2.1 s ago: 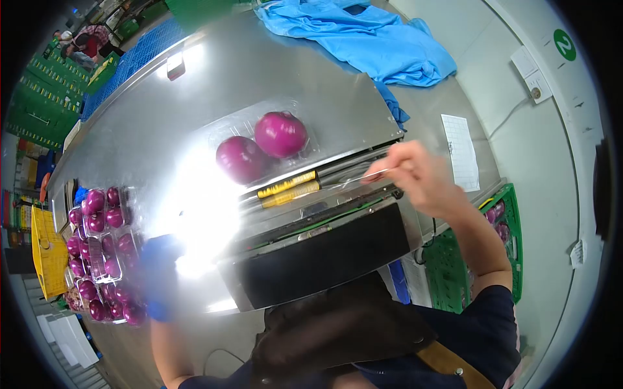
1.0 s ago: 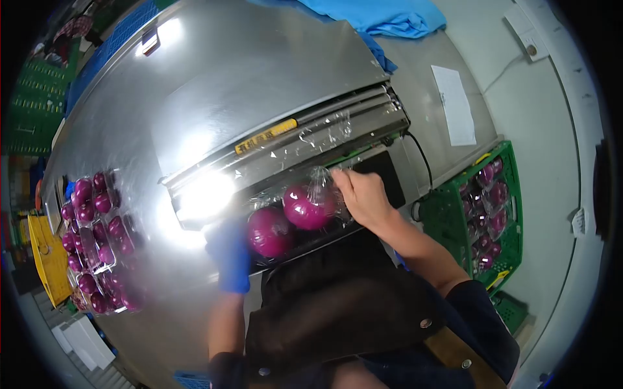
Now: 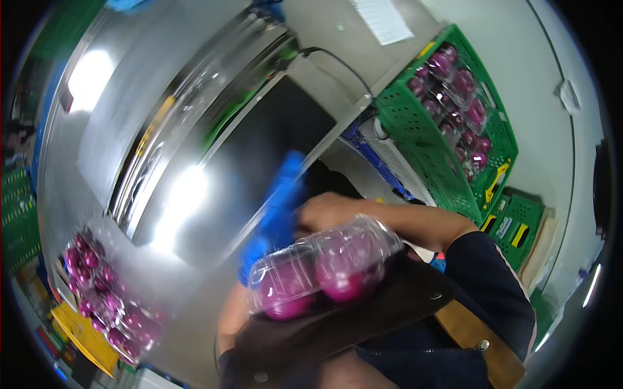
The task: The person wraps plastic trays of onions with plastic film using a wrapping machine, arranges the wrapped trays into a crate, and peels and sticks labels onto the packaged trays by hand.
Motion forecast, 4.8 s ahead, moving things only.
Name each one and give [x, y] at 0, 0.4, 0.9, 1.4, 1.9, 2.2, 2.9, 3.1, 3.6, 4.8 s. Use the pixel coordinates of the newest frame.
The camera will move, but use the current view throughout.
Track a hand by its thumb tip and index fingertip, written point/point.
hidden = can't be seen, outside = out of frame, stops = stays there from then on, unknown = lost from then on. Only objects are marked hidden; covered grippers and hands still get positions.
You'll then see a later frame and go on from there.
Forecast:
clear tray of two red onions: [319, 267] [410, 203] [501, 147] [485, 135] hidden hidden hidden hidden hidden hidden
clear tray of one red onion: hidden hidden hidden hidden hidden [101, 306] [85, 281] [77, 229] [114, 111] [62, 122]
clear plastic wrapping film: [185, 122] [185, 122] [185, 122] [185, 122] [185, 122] [185, 122] [185, 122] [185, 122] [185, 122] [73, 114]
left hand: [279, 215]/[283, 207] [385, 205]/[393, 183] [434, 143]/[427, 150] [404, 129]/[396, 135] [102, 301]/[98, 298] [106, 326]/[110, 314] [111, 298]/[105, 292] [91, 264]/[82, 240] [103, 156]/[102, 143] [22, 232]/[19, 213]
right hand: [302, 236]/[305, 230] [426, 185]/[398, 161] [509, 154]/[507, 158] [483, 145]/[490, 138] [432, 53]/[425, 42] [196, 112]/[184, 110] [91, 281]/[73, 257] [69, 251]/[55, 205] [108, 116]/[114, 79] unknown

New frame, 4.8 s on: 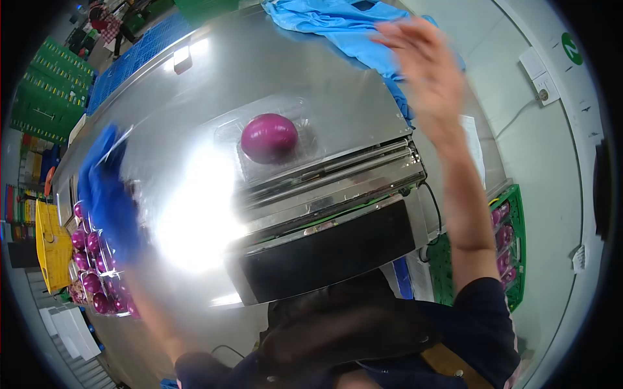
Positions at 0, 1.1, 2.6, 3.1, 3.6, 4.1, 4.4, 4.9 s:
clear tray of one red onion: [268, 139] [316, 257] [392, 322] [440, 310] [468, 310] [514, 308] [509, 300] hidden
clear plastic wrapping film: [273, 136] [316, 235] [306, 187] stops
left hand: [106, 167]/[111, 143] [245, 259]/[247, 254] [351, 282]/[354, 282] [407, 284]/[405, 274] [462, 287]/[465, 262] [469, 303]/[472, 287] [458, 299]/[463, 286] [448, 273]/[451, 257]
right hand: [389, 62]/[383, 40] [373, 221]/[375, 225] [431, 313]/[411, 297] [447, 317]/[439, 300] [467, 313]/[457, 301] [506, 317]/[503, 319] [503, 313]/[497, 307] [504, 290]/[496, 293]

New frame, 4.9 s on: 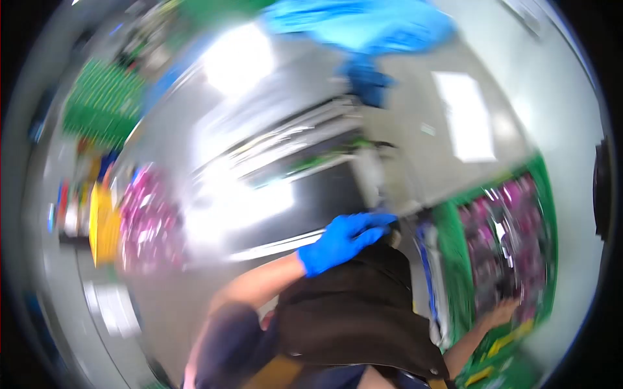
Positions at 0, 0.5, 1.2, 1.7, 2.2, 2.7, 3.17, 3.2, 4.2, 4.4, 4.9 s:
clear tray of two red onions: hidden [149, 249] [164, 251] [154, 251] [157, 208] [225, 121] [223, 118] [223, 118] [242, 200] [252, 204] [294, 267]
clear plastic wrapping film: [273, 155] [273, 155] [273, 155] [273, 155] [273, 155] [273, 155] [263, 163] [260, 167] [271, 186] [278, 184] [279, 156]
left hand: [376, 234]/[387, 217] [158, 243]/[162, 238] [165, 269]/[168, 270] [158, 269]/[162, 270] [147, 222]/[150, 225] [204, 127]/[208, 128] [203, 185]/[208, 169] [197, 188]/[201, 175] [209, 195]/[217, 202] [212, 200]/[220, 205] [257, 260]/[264, 261]
right hand: [519, 296]/[510, 298] [235, 230]/[237, 233] [170, 236]/[177, 237] [157, 235]/[160, 233] [171, 203]/[171, 188] [252, 120]/[262, 109] [276, 141]/[267, 139] [276, 143]/[270, 142] [258, 173]/[275, 179] [277, 174]/[288, 173] [327, 245]/[331, 251]

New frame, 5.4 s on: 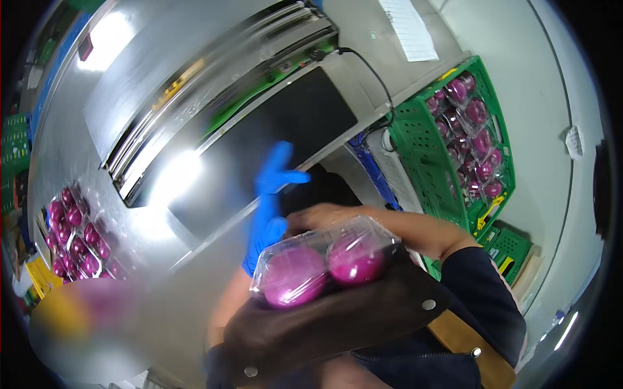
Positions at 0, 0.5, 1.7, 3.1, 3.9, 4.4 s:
clear tray of two red onions: [323, 265] [400, 195] [458, 105] hidden hidden hidden
clear tray of two red onions: hidden hidden [105, 286] [89, 97] [122, 50] [123, 62]
clear plastic wrapping film: [204, 92] [204, 92] [204, 92] [204, 92] [205, 116] [161, 67]
left hand: [290, 194]/[314, 185] [391, 188]/[396, 182] [118, 278]/[116, 273] [92, 133]/[89, 119] [97, 207]/[98, 189] [87, 102]/[100, 103]
right hand: [300, 240]/[299, 236] [436, 160]/[411, 157] [464, 69]/[460, 66] [113, 71]/[139, 49] [283, 2]/[274, 10] [163, 12]/[192, 21]

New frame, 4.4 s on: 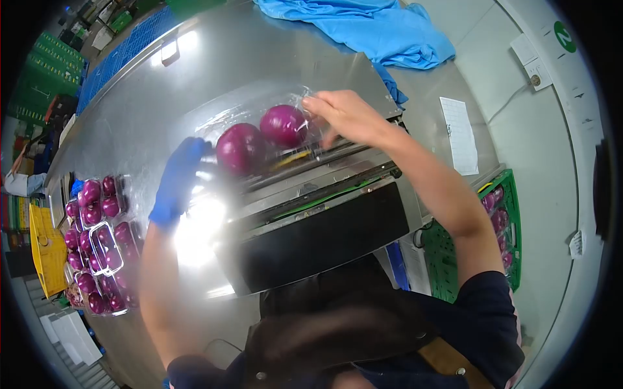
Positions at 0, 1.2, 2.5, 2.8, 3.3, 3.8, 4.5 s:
clear tray of two red onions: [263, 137] [317, 304] [473, 243] [477, 242] hidden hidden hidden
clear tray of two red onions: [107, 248] [107, 248] [107, 248] [107, 248] [107, 248] [112, 246] [163, 195]
clear plastic wrapping film: [263, 131] [296, 176] stops
left hand: [200, 143]/[208, 147] [303, 295]/[308, 293] [392, 266]/[397, 267] [365, 261]/[376, 261] [135, 268]/[137, 260] [122, 263]/[117, 267] [130, 232]/[136, 225]
right hand: [308, 105]/[322, 119] [322, 291]/[319, 291] [489, 246]/[477, 249] [487, 242]/[474, 240] [490, 238]/[492, 243] [446, 174]/[443, 165] [165, 199]/[190, 163]

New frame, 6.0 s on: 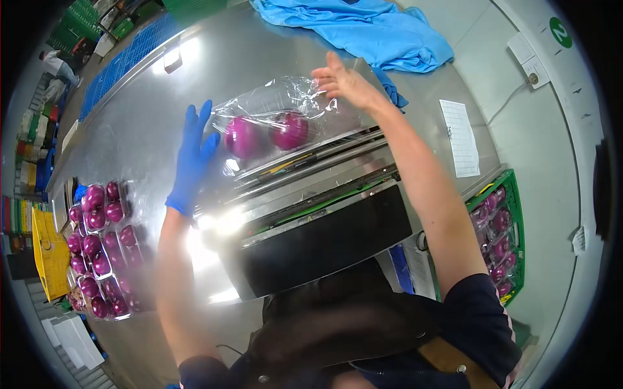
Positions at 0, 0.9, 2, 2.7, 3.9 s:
clear tray of two red onions: [267, 134] [267, 132] [328, 292] [356, 332] [472, 270]
clear plastic wrapping film: [273, 115] [268, 121] [333, 275] [326, 193] hidden
left hand: [219, 135]/[212, 106] [215, 122]/[207, 104] [256, 301]/[256, 305] [362, 292]/[368, 278] [437, 265]/[433, 266]
right hand: [317, 63]/[312, 66] [292, 87]/[305, 81] [384, 246]/[390, 261] [360, 293]/[357, 291] [494, 265]/[482, 277]

